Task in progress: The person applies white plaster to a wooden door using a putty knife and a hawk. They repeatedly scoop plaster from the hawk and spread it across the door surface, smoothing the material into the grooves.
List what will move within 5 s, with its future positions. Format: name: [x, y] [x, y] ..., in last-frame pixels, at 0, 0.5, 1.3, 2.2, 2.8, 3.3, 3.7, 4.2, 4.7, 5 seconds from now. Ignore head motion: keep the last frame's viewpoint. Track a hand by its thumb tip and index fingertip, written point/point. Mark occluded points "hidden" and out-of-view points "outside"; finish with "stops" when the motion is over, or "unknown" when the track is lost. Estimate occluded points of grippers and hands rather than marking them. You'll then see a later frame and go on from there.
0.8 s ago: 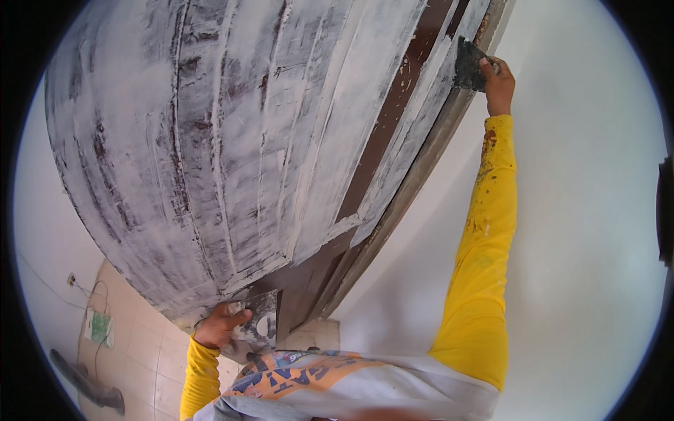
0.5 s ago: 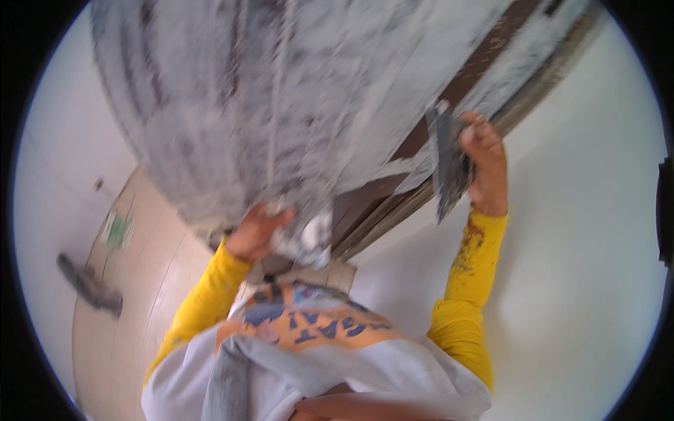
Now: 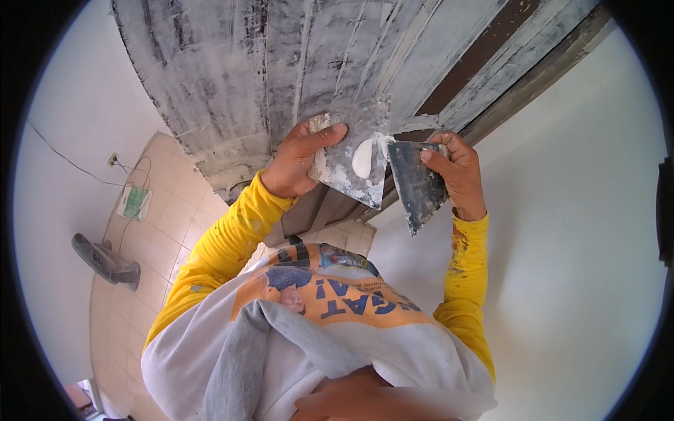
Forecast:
dark putty scraper blade: [418, 181] [428, 156] [409, 129] [584, 17] [580, 19] [582, 11] hidden hidden hidden [589, 13]
metal plaster plate (hawk): [352, 151] [361, 105] [341, 80] [332, 189] [306, 194] [306, 194] [309, 192] [303, 193] stops
left hand: [338, 125]/[352, 115] [340, 118]/[350, 102] [315, 102]/[325, 72] [323, 190]/[327, 190] [297, 195]/[304, 192] stops
right hand: [422, 155]/[427, 146] [435, 173]/[460, 171] [407, 139]/[430, 142] unknown

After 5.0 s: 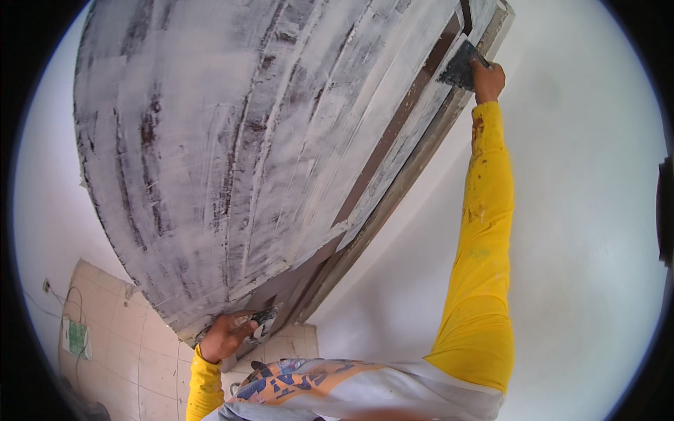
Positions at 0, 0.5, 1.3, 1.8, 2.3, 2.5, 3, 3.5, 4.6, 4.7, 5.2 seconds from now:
dark putty scraper blade: [461, 67] [455, 73] [449, 184] [453, 144] [492, 53] [488, 59] [480, 86] [481, 66] [491, 57] [491, 54] [461, 107]
right hand: [472, 59]/[487, 63] [467, 66]/[465, 68] [443, 200]/[433, 183] [469, 137]/[468, 130] [474, 53]/[469, 40] [465, 60]/[461, 49] [458, 81]/[459, 73] [454, 64]/[457, 59] [468, 52]/[469, 51] [469, 51]/[470, 49] [433, 105]/[435, 98]

